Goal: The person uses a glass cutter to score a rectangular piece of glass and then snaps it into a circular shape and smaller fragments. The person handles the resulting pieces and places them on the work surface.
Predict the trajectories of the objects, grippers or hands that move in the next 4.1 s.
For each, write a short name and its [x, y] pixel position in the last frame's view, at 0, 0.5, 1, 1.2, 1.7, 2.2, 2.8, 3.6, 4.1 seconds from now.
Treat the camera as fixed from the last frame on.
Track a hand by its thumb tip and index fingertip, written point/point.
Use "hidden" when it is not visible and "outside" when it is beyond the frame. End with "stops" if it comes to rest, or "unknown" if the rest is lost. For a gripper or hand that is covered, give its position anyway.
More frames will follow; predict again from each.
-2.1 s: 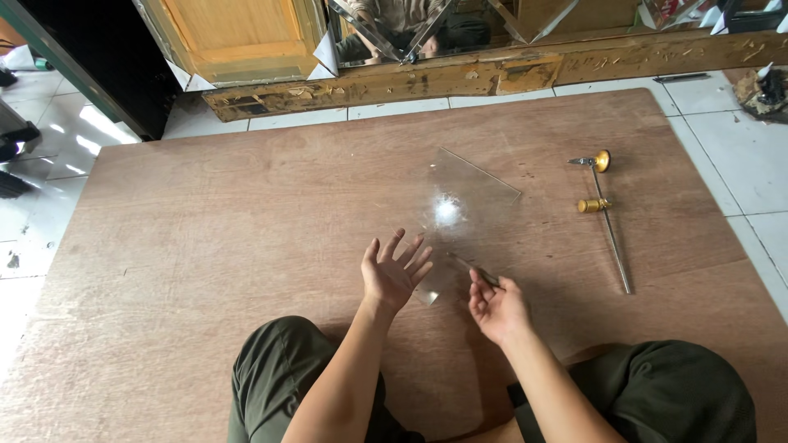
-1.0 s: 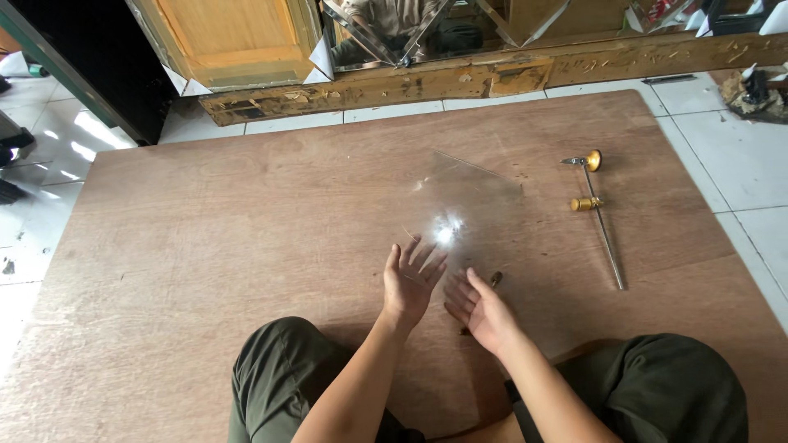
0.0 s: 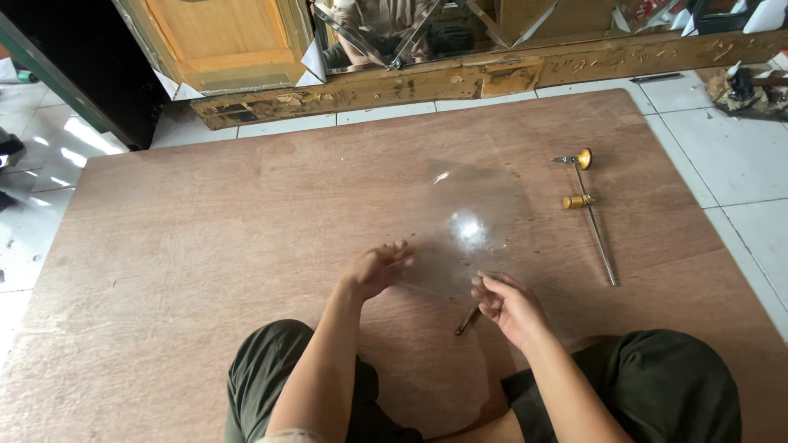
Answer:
round clear glass disc: [458, 228] [437, 235] [442, 230] [443, 230] [439, 226] [435, 223] [437, 215] [439, 223] [442, 224]
clear glass offcut with pointed tip: hidden hidden hidden hidden hidden hidden [371, 222] [354, 247] [354, 247]
clear glass corner offcut: hidden hidden [497, 277] [496, 279] [512, 281] [516, 289] [511, 293] [504, 298] [504, 298]
left hand: [397, 236]/[405, 241] [400, 249]/[407, 253] [401, 249]/[410, 251] [403, 249]/[411, 251] [404, 249]/[411, 251] [397, 245]/[404, 249] [388, 239]/[368, 235] [397, 246]/[400, 240] [396, 250]/[403, 245]
right hand: [483, 276]/[482, 273] [481, 277]/[479, 276] [480, 274]/[476, 273] [476, 283]/[473, 275] [491, 280]/[490, 268] [491, 294]/[503, 296] [456, 242]/[456, 245] [421, 258]/[431, 257] [497, 217]/[491, 223]

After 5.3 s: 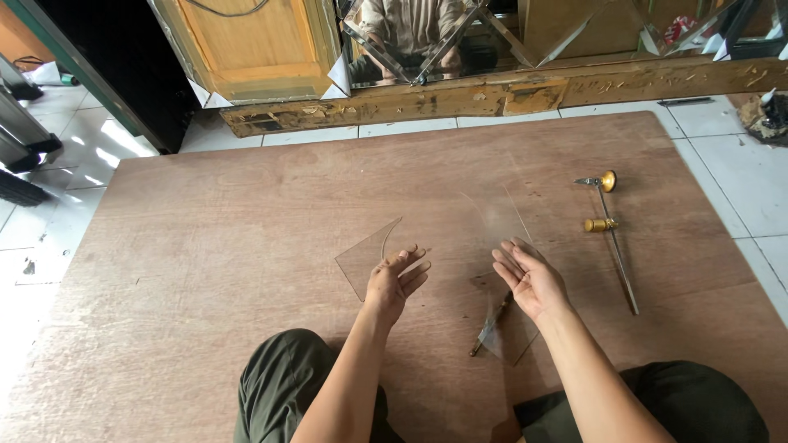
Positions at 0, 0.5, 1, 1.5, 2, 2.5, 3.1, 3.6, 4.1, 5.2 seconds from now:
round clear glass disc: [458, 236] [469, 238] [488, 224] [488, 227] [478, 226] [352, 206] [309, 232] [304, 238] stops
long curved clear glass offcut: hidden hidden hidden [555, 239] [589, 238] [543, 238] [502, 248] [500, 253] [486, 233] [413, 246]
left hand: [405, 251]/[413, 246] [406, 238]/[423, 240] [400, 204]/[445, 209] [431, 244]/[453, 249] [440, 240]/[432, 235] [347, 232]/[341, 221] [302, 258]/[292, 257] [311, 258]/[293, 288] [400, 255]/[402, 253] [394, 252]/[401, 248]
right hand: [514, 249]/[514, 241] [539, 230]/[525, 233] [546, 249]/[544, 243] [537, 255]/[541, 251] [604, 256]/[604, 256] [550, 256]/[548, 252] [495, 253]/[497, 249] [491, 255]/[494, 248] [503, 254]/[503, 247] [439, 281]/[418, 261]

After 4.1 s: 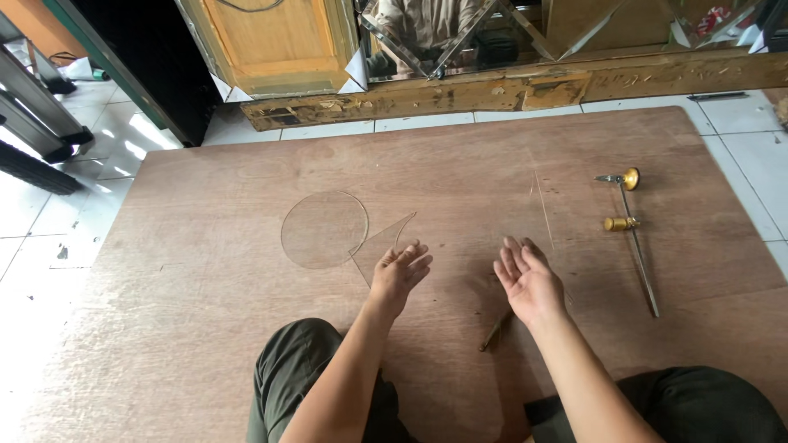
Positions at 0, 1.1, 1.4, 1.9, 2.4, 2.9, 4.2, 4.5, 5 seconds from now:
clear glass offcut with pointed tip: [377, 252] [377, 252] [387, 254] [393, 241] [386, 247] [412, 261] [434, 262] [431, 267] [439, 271]
clear glass corner offcut: [531, 319] [531, 319] [531, 319] [531, 319] [531, 319] [531, 319] [531, 319] [531, 319] [474, 275]
long curved clear glass offcut: [505, 228] [431, 238] [376, 233] [358, 235] [368, 243] [396, 253] [431, 250] [431, 259] [430, 261]
left hand: [417, 247]/[420, 245] [412, 244]/[418, 240] [347, 237]/[349, 231] [358, 243]/[358, 237] [365, 248]/[366, 246] [397, 262]/[397, 254] [426, 257]/[425, 248] [422, 258]/[420, 248] [418, 258]/[423, 252]
right hand: [522, 249]/[522, 242] [456, 274]/[435, 253] [380, 278]/[395, 255] [407, 271]/[416, 241] [427, 264]/[456, 227] [464, 276]/[502, 259] [458, 254]/[460, 236] [502, 315]/[526, 276] [487, 244]/[492, 246]

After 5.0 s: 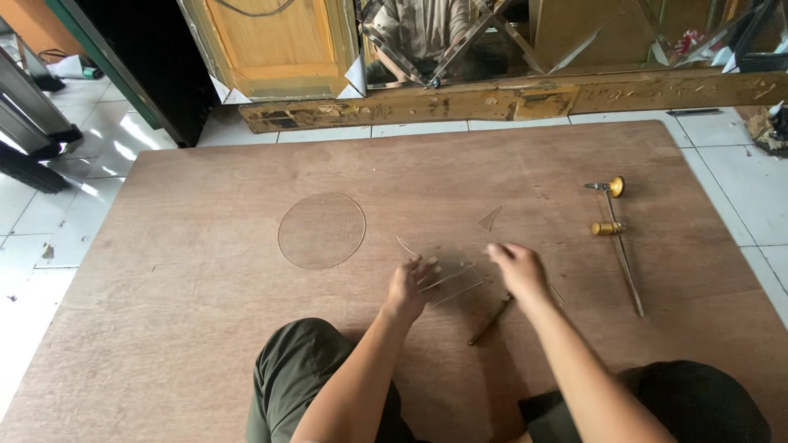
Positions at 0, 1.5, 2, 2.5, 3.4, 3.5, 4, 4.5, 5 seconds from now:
round clear glass disc: [321, 230] [321, 230] [321, 230] [321, 230] [321, 230] [321, 230] [321, 230] [316, 231] [363, 219]
clear glass offcut with pointed tip: [437, 273] [426, 253] [411, 248] [308, 240] [215, 315] [198, 321] stops
clear glass corner offcut: [474, 276] [431, 253] [416, 248] [310, 243] [215, 317] [201, 325] [201, 325] [201, 325] [208, 325]
long curved clear glass offcut: [428, 263] [418, 248] [403, 244] [302, 238] [218, 312] [199, 321] stops
small triangular glass shard: [490, 219] [487, 214] [440, 216] [338, 223] [239, 307] stops
left hand: [417, 261]/[421, 255] [421, 248]/[409, 245] [404, 243]/[393, 242] [309, 237]/[298, 237] [207, 298]/[160, 316] [222, 274]/[181, 276] [295, 246]/[280, 249] [279, 260]/[253, 254] [246, 346]/[225, 322]
right hand: [486, 247]/[490, 248] [486, 215]/[477, 210] [437, 220]/[457, 211] [332, 219]/[334, 204] [290, 242]/[288, 235] [336, 213]/[338, 204] [351, 212]/[361, 205] [348, 211]/[353, 207] [397, 222]/[396, 219]

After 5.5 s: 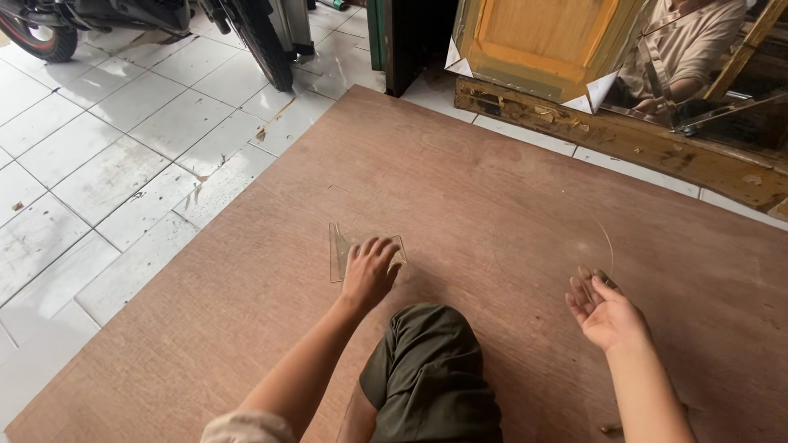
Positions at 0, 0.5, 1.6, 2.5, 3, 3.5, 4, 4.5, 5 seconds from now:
round clear glass disc: [554, 250] [577, 267] [570, 273] [579, 278] [597, 282] [613, 268] [684, 312] [665, 303] [665, 308]
clear glass corner offcut: [373, 258] [376, 268] [364, 259] [372, 268] [360, 260] [361, 272] stops
left hand: [403, 263]/[396, 246] [410, 257]/[402, 226] [400, 275]/[394, 264] [369, 242]/[357, 236] [375, 274]/[379, 252] [453, 241]/[449, 223] [611, 302]/[607, 290] [588, 295]/[595, 285] [604, 289]/[596, 278]
right hand: [593, 282]/[599, 276] [612, 297]/[618, 290] [608, 303]/[612, 298] [618, 312]/[621, 306] [636, 319]/[642, 314] [652, 316]/[657, 306] [741, 363]/[741, 352] [719, 355]/[716, 342] [783, 351]/[731, 345]

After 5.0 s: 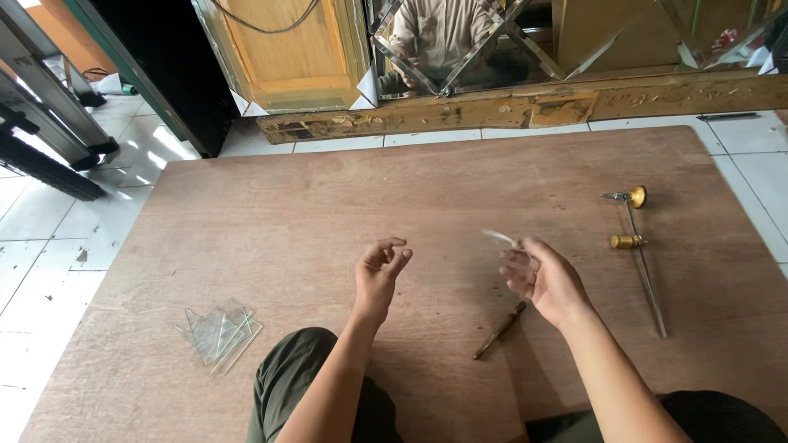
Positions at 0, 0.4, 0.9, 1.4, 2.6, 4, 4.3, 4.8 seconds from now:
pen-style glass cutter: [500, 330] [500, 330] [497, 337] [550, 367] [550, 367] [550, 367] [550, 367] hidden
round clear glass disc: [458, 244] [463, 241] [449, 236] [458, 234] [471, 236] [466, 266] [467, 269] [458, 198]
left hand: [413, 251]/[406, 245] [398, 251]/[408, 239] [404, 256]/[394, 231] [409, 254]/[400, 229] [416, 250]/[420, 247] [420, 284]/[412, 267] [418, 277]/[406, 264] [408, 204]/[408, 195]
right hand: [539, 235]/[515, 247] [516, 249]/[527, 232] [484, 323]/[486, 319] [524, 255]/[511, 281] [538, 239]/[532, 232] [516, 273]/[515, 260] [517, 274]/[519, 263] [511, 195]/[513, 185]

